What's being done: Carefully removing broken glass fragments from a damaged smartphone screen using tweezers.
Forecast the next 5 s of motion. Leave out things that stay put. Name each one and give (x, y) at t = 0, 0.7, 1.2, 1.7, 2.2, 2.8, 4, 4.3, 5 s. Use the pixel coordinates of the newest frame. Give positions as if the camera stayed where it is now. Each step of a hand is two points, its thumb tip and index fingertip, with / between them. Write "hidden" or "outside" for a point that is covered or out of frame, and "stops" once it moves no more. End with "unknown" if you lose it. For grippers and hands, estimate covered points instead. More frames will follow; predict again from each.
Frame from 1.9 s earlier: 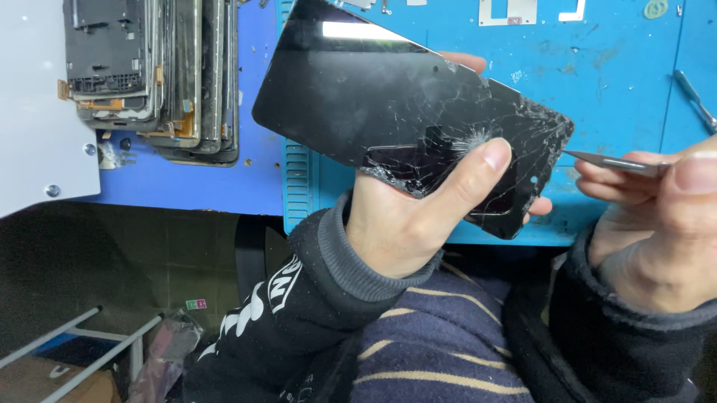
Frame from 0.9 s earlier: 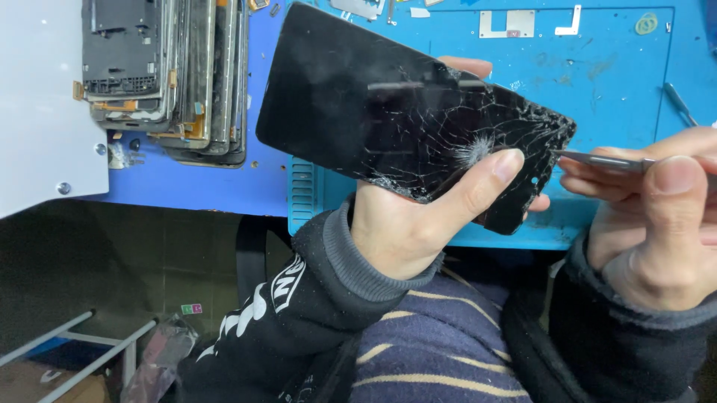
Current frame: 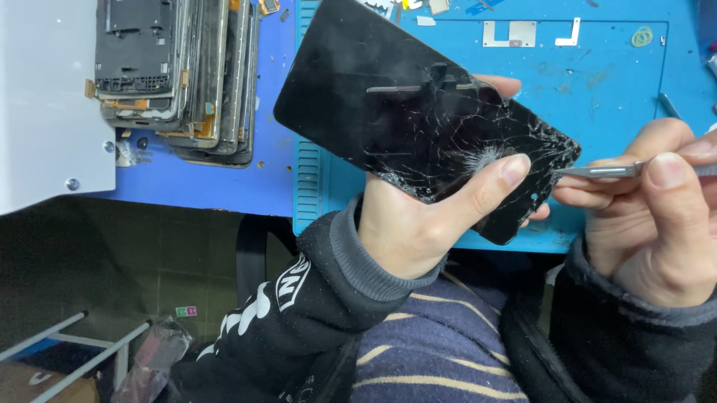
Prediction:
cracked black smartphone screen: (426, 116) (435, 110) (430, 110) (412, 110) (417, 111) (415, 112) (415, 104) (418, 101) (407, 115)
slim metal scalpel: (678, 171) (672, 171) (667, 165) (674, 163) (683, 161) (709, 169) (712, 164) outside (630, 270)
left hand: (516, 166)/(508, 98) (516, 167)/(517, 105) (510, 162)/(511, 109) (500, 154)/(491, 122) (501, 155)/(493, 125) (493, 149)/(487, 86) (506, 152)/(494, 89) (504, 151)/(491, 86) (481, 136)/(473, 53)
right hand: (660, 173)/(666, 173) (641, 172)/(658, 173) (636, 163)/(659, 163) (636, 162)/(661, 159) (636, 162)/(660, 166) (669, 165)/(693, 166) (655, 152)/(687, 157) (654, 148)/(691, 150) (579, 200)/(607, 193)

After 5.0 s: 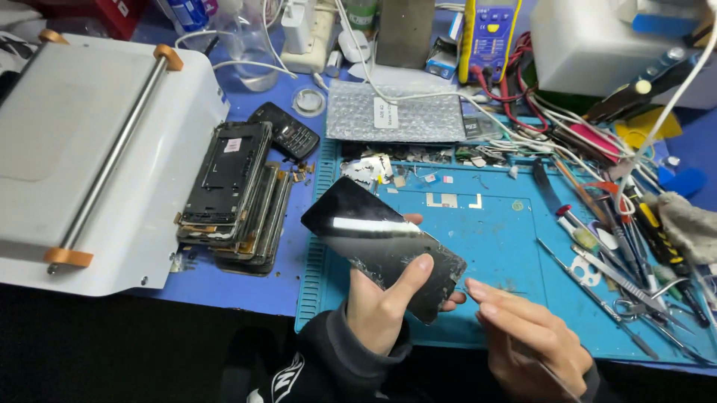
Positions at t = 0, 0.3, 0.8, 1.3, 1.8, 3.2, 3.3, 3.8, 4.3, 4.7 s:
cracked black smartphone screen: (384, 249) (387, 248) (388, 245) (371, 247) (375, 246) (366, 240) (367, 241) (369, 243) stops
slim metal scalpel: (524, 344) (497, 344) (502, 356) (560, 361) (539, 366) (516, 356) (497, 364) (558, 308) (563, 302) (564, 306)
left hand: (426, 260)/(418, 219) (430, 265)/(420, 225) (435, 267)/(424, 218) (416, 258)/(404, 216) (422, 269)/(406, 219) (410, 256)/(394, 218) (412, 256)/(394, 218) (417, 260)/(399, 219) stops
right hand: (488, 301)/(499, 294) (469, 330)/(468, 311) (486, 319)/(481, 305) (511, 294)/(528, 305) (495, 341)/(509, 315) (482, 311)/(477, 304) (476, 311)/(472, 302) (497, 295)/(505, 289) (519, 291)/(534, 281) (508, 299)/(526, 289)

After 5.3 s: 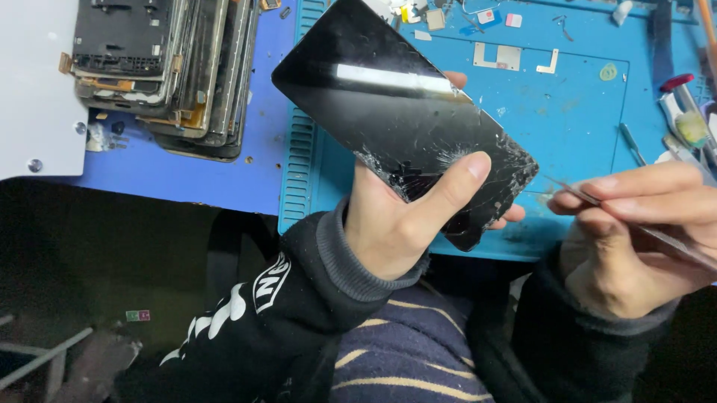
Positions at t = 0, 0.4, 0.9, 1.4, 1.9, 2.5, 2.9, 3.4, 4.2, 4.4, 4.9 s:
cracked black smartphone screen: (406, 121) (406, 121) (403, 115) (403, 109) (394, 108) (411, 120) (410, 122) (410, 122) (409, 123) (414, 123) (418, 125)
slim metal scalpel: (655, 235) (651, 210) (660, 199) (644, 214) (650, 211) (666, 197) (669, 197) (678, 221) (670, 216) (672, 205) (670, 201)
left hand: (479, 169)/(457, 92) (477, 164)/(458, 92) (480, 159)/(456, 80) (482, 151)/(452, 72) (494, 159)/(478, 84) (503, 170)/(499, 135) (502, 174)/(500, 141) (500, 164)/(495, 130) (502, 169)/(501, 138) (503, 171)/(503, 144) (500, 170)/(503, 145)
right hand: (605, 202)/(625, 193) (624, 207)/(615, 188) (628, 200)/(627, 180) (639, 208)/(645, 197) (631, 190)/(631, 197) (644, 183)/(634, 204) (635, 181)/(632, 199) (653, 199)/(650, 204) (642, 192)/(639, 201) (641, 182)/(631, 208) (638, 181)/(626, 210)

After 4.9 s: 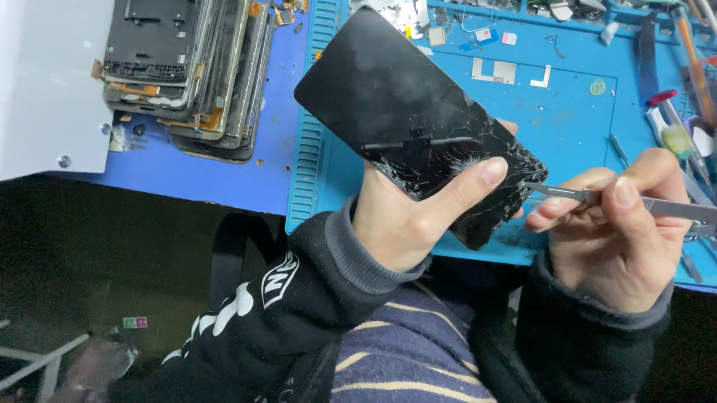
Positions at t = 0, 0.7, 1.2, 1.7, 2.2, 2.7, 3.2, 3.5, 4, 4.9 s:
cracked black smartphone screen: (421, 130) (429, 123) (423, 123) (427, 124) (431, 125) (404, 118) (400, 114) stops
slim metal scalpel: (655, 206) (647, 197) (648, 198) (644, 199) (645, 206) (582, 289) (550, 294) (626, 278) (597, 286) (626, 283)
left hand: (496, 172)/(499, 149) (495, 171)/(503, 155) (490, 165)/(495, 149) (490, 168)/(496, 153) (488, 168)/(500, 154) (477, 152)/(484, 126) (476, 153)/(476, 112) (469, 145)/(471, 93) (479, 148)/(480, 99) (478, 146)/(474, 92)
right hand: (625, 187)/(615, 215) (614, 189)/(609, 226) (609, 187)/(606, 226) (606, 184)/(605, 224) (614, 188)/(609, 223) (557, 247)/(577, 242) (510, 259)/(548, 245) (595, 252)/(636, 232) (539, 235)/(552, 226) (577, 241)/(604, 225)

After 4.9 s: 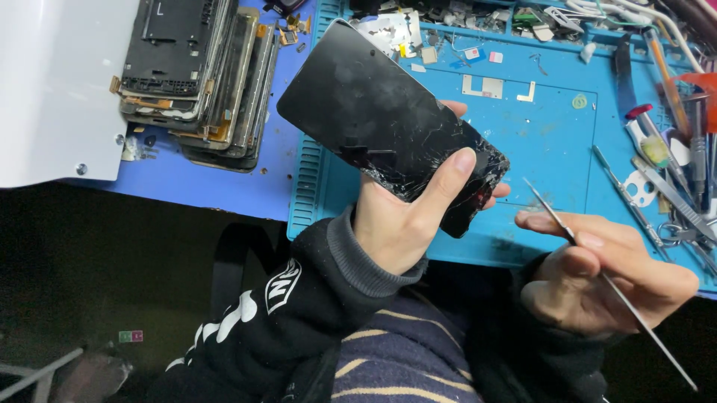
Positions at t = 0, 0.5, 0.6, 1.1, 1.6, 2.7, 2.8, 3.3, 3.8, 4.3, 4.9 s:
cracked black smartphone screen: (394, 130) (418, 136) (423, 141) (419, 145) (398, 141) (407, 140) (407, 139) (408, 144) (398, 139) (403, 139) (423, 154)
slim metal scalpel: (609, 283) (557, 235) (554, 238) (554, 240) (556, 231) (560, 226) (556, 226) (543, 229) (537, 228) (594, 249) (634, 246)
left hand: (468, 160)/(463, 112) (495, 174)/(492, 131) (496, 175)/(490, 132) (490, 174)/(480, 127) (462, 141)/(450, 98) (472, 145)/(459, 100) (473, 148)/(464, 106) (473, 157)/(463, 110) (464, 150)/(455, 102) (467, 158)/(453, 86) (467, 170)/(459, 85)
right hand: (562, 245)/(586, 231) (521, 196)/(547, 170) (515, 196)/(539, 175) (513, 205)/(535, 190) (516, 195)/(536, 180) (524, 190)/(532, 171) (529, 187)/(535, 170) (507, 202)/(521, 178) (515, 193)/(529, 165) (566, 187)/(573, 144) (601, 206)/(630, 195)

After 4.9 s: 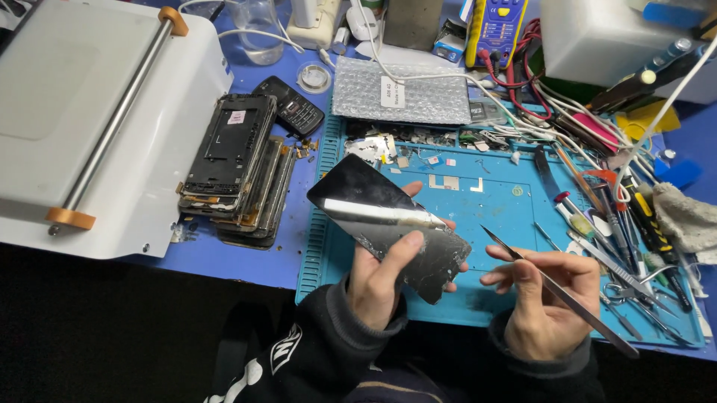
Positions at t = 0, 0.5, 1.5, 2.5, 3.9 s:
slim metal scalpel: (559, 291) (576, 284) (558, 281) (552, 279) (575, 266)
left hand: (418, 236)/(412, 180) (423, 245)/(406, 185) (426, 252)/(417, 215) (428, 248)/(420, 204) (435, 259)/(428, 201)
right hand: (527, 261)/(549, 252) (553, 280)/(552, 271) (543, 280)/(551, 277) (526, 262)/(545, 265) (532, 250)/(545, 241)

